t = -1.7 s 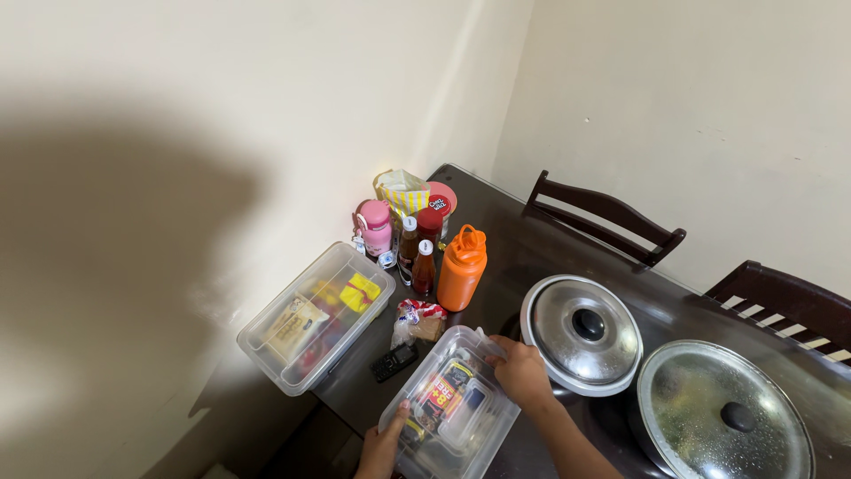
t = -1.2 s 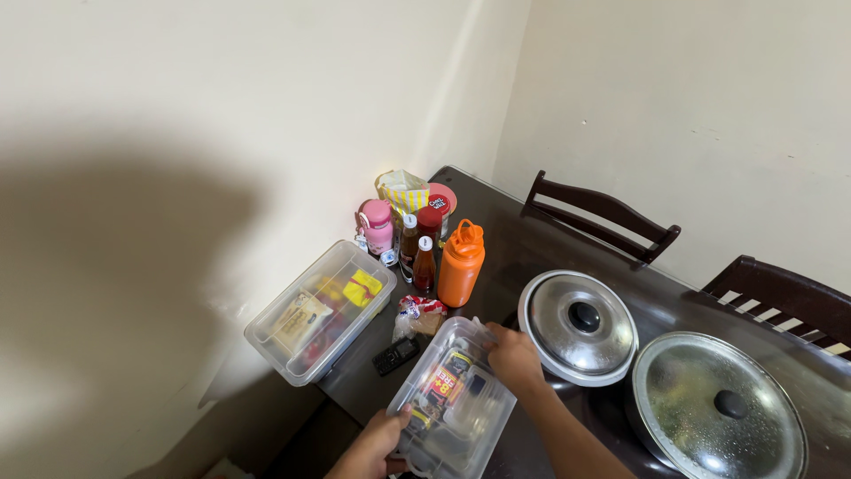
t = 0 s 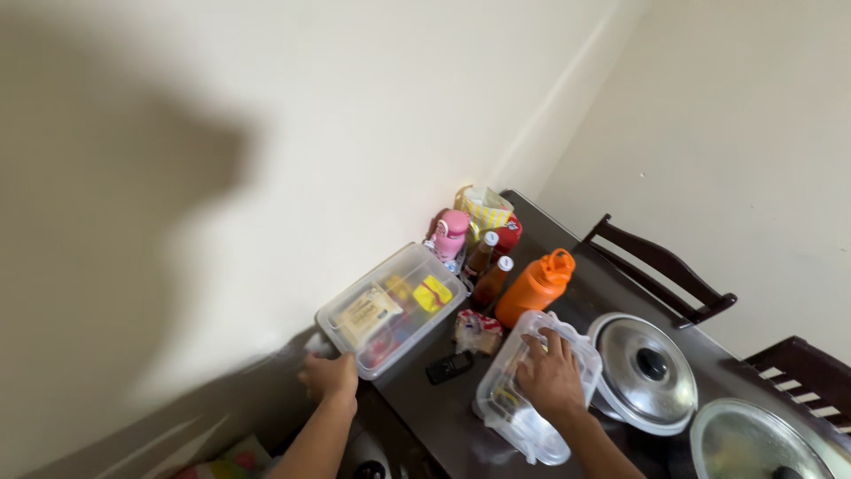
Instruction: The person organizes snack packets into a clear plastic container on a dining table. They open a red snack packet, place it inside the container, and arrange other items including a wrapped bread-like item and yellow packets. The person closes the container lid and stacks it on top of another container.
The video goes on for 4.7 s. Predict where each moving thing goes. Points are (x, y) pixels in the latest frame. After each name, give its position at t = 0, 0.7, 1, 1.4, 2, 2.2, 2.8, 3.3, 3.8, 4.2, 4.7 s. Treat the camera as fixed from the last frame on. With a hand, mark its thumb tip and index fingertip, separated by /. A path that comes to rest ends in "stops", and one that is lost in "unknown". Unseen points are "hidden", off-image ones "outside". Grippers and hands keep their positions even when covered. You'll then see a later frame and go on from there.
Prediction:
clear plastic box with latches and handle: (536, 389) (554, 398) stops
clear plastic snack container: (392, 313) (391, 321) (386, 325) (383, 323) (386, 323) (388, 323) (388, 326) (396, 333) (394, 333) (402, 337) (404, 341)
clear rectangular container lid: (391, 309) (391, 319) (385, 322) (383, 320) (387, 321) (389, 321) (389, 324) (396, 331) (394, 331) (402, 334) (404, 339)
narrow yellow snack packet: (437, 289) (442, 296) (439, 301) (437, 298) (439, 298) (440, 299) (441, 300) (446, 302) (443, 303) (450, 309) (453, 321)
wide yellow snack packet with red stripe: (425, 298) (429, 306) (426, 309) (424, 306) (427, 308) (429, 308) (429, 310) (435, 313) (432, 313) (439, 320) (441, 330)
left hand: (349, 358)/(315, 353) (353, 361)/(350, 365) (345, 357)/(333, 358) (338, 356)/(331, 358) (339, 355)/(324, 349) (338, 360)/(326, 349) (350, 360)/(336, 362) (351, 370)/(340, 365) (351, 373)/(329, 365) stops
right hand: (519, 366)/(525, 336) (406, 388)/(412, 377) (396, 378)/(404, 374) (404, 359)/(397, 367) (404, 358)/(407, 371) (405, 357)/(409, 369) (440, 343)/(449, 350) (463, 346)/(472, 323) (444, 281)/(447, 277) (446, 279)/(449, 283) (446, 283)/(447, 284)

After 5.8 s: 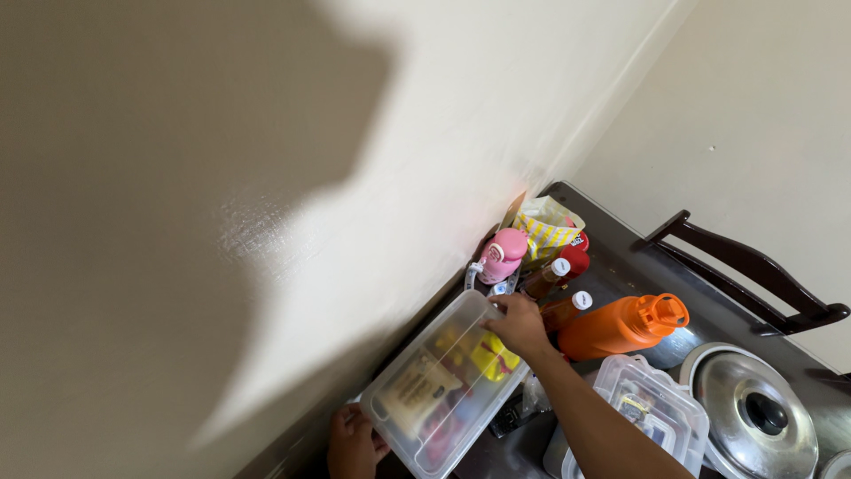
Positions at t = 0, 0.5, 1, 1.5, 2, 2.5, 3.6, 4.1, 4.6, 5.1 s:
clear plastic snack container: (445, 387) (452, 389) (453, 384) (457, 396) (627, 452) outside outside outside outside outside
clear rectangular container lid: (445, 385) (452, 386) (453, 382) (457, 395) (645, 460) outside outside outside outside outside
narrow yellow snack packet: (503, 350) (506, 352) (507, 351) (518, 373) outside outside hidden hidden hidden hidden
wide yellow snack packet with red stripe: (489, 363) (494, 365) (494, 364) (501, 382) outside outside hidden outside outside outside
left hand: (369, 419)/(361, 407) (392, 425)/(385, 424) (397, 421)/(391, 412) (376, 407)/(368, 419) (532, 390)/(511, 391) (587, 426)/(583, 406) outside outside outside outside
right hand: (480, 326)/(490, 300) (499, 335)/(507, 322) (494, 329)/(499, 322) (502, 345)/(501, 329) (743, 453)/(724, 445) outside outside outside outside outside

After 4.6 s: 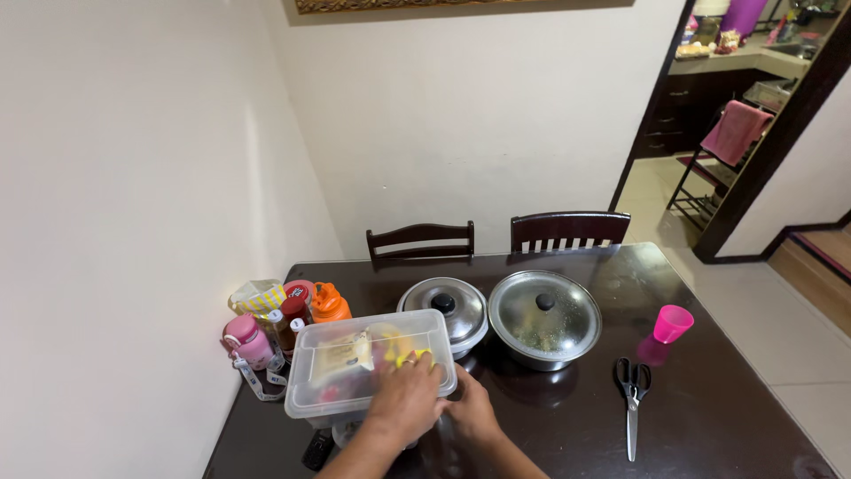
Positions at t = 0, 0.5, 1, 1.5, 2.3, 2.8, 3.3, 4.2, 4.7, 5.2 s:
clear rectangular container lid: (370, 362) (376, 363) (372, 305) (203, 373) (246, 432) (253, 435) (265, 430) (252, 444) stops
narrow yellow snack packet: hidden hidden (423, 364) (403, 349) (398, 345) (410, 346) (399, 349) (392, 348) stops
wide yellow snack packet with red stripe: (407, 358) (414, 355) (412, 368) (419, 366) (406, 366) (419, 368) (402, 380) (407, 372) stops
left hand: (439, 409)/(432, 381) (446, 402)/(438, 380) (406, 342)/(392, 327) (155, 382)/(142, 386) (205, 443)/(198, 446) (215, 445)/(209, 443) (227, 438)/(217, 431) (272, 336)/(243, 280) (296, 345)/(257, 296) (278, 395)/(281, 388)
right hand: (430, 406)/(436, 366) (439, 400)/(443, 378) (431, 402)/(439, 378) (426, 397)/(446, 344) (380, 369)/(394, 340) (393, 369)/(405, 334) (375, 342)/(387, 315) (372, 337)/(394, 276) (391, 342)/(411, 279) (411, 353)/(411, 305)

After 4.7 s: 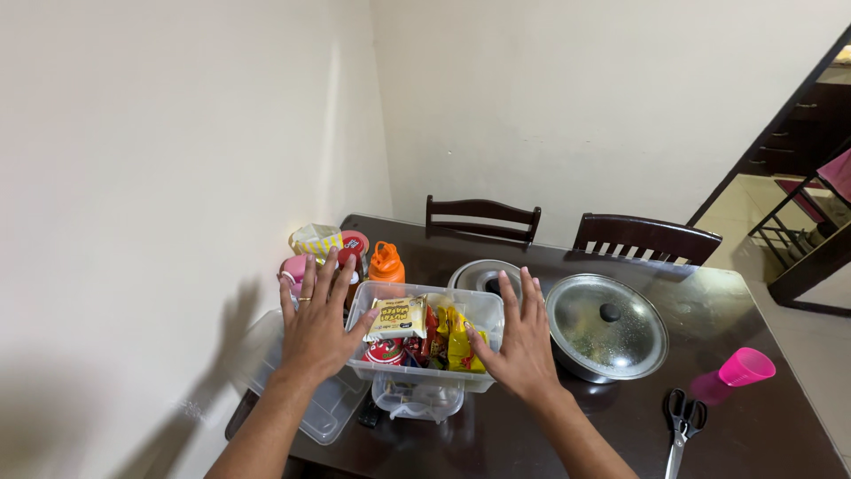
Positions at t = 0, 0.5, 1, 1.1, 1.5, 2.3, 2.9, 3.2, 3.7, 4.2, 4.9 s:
bread in red-and-white plastic wrapper: (349, 338) (349, 338) (346, 331) (345, 331) (327, 316) (463, 284) (516, 284) (520, 283) (385, 296) (370, 315) (387, 316)
left hand: (376, 311)/(348, 255) (331, 346)/(334, 340) (351, 350)/(355, 331) (350, 350)/(358, 336) (332, 326)/(332, 317) (456, 303)/(452, 282) (427, 365)/(446, 313) (433, 332)/(426, 293) (344, 322)/(347, 310) (380, 346)/(371, 329) (393, 341)/(385, 322)
right hand: (470, 332)/(505, 272) (476, 342)/(486, 294) (498, 354)/(511, 317) (500, 358)/(513, 324) (478, 341)/(486, 307) (452, 319)/(464, 281) (498, 306)/(507, 284) (503, 305)/(511, 283) (375, 336)/(381, 298) (372, 348)/(367, 316) (412, 330)/(412, 318)

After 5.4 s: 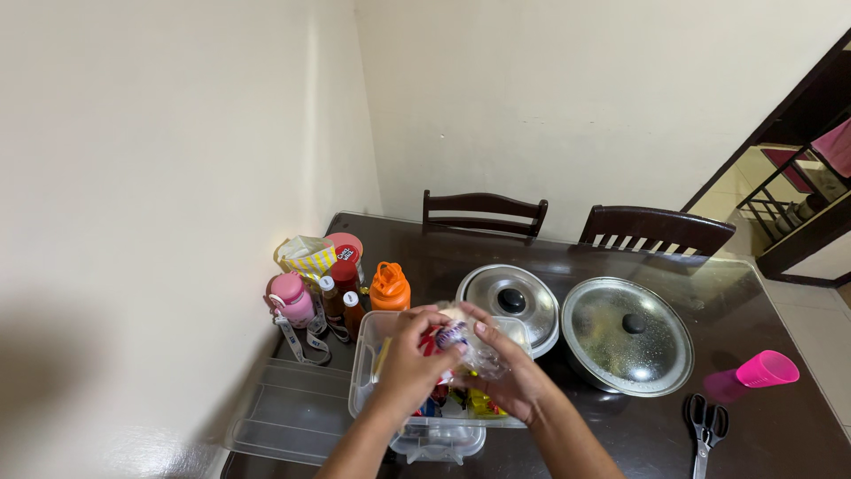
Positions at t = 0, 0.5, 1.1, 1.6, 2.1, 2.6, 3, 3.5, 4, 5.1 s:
bread in red-and-white plastic wrapper: (460, 345) (514, 320) (548, 320) (570, 343) (566, 341) (551, 331) (517, 316) (487, 337) (491, 347) (480, 344)
narrow yellow snack packet: hidden hidden (483, 359) (488, 359) (488, 343) (464, 397) (464, 394) (462, 402) stops
left hand: (463, 348)/(448, 322) (496, 317)/(481, 292) (476, 350)/(497, 337) (469, 368)/(484, 367) (491, 360)/(487, 339) (470, 422)/(472, 382) (470, 416)/(464, 389) (473, 368)/(475, 345) (471, 351)/(476, 337) (284, 401)/(279, 390)
right hand: (478, 328)/(460, 310) (527, 309)/(521, 279) (558, 322)/(558, 291) (579, 345)/(578, 313) (575, 344)/(573, 314) (557, 333)/(556, 306) (518, 341)/(525, 292) (500, 357)/(492, 327) (503, 359)/(490, 336) (474, 362)/(481, 363)

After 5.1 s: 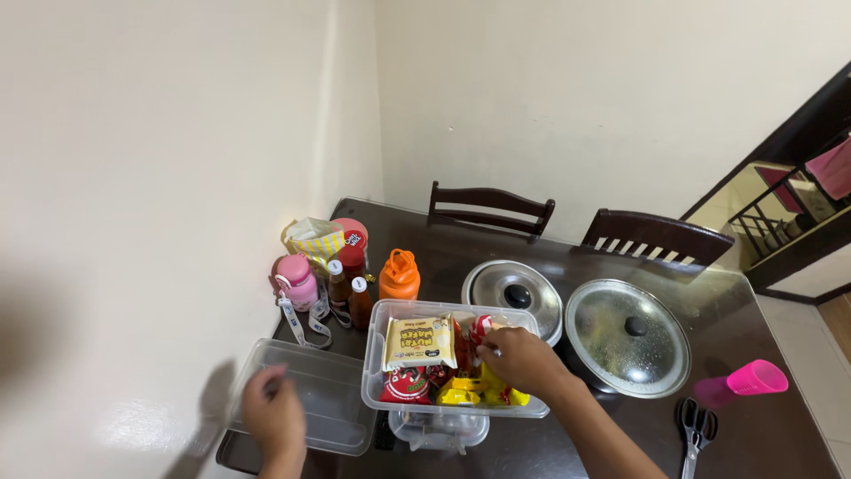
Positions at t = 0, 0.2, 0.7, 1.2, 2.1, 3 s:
clear rectangular container lid: (308, 397) (308, 397) (277, 378) (455, 342) (462, 354) (457, 357)
left hand: (286, 381)/(282, 370) (284, 437)/(259, 455) (294, 397)/(277, 391) (461, 396)/(475, 380) (385, 327)/(379, 323) (382, 338)/(385, 349)
right hand: (481, 350)/(487, 352) (491, 340)/(490, 330) (502, 336)/(501, 328) (544, 334)/(532, 324) (544, 351)/(539, 355) (540, 348)/(531, 354)

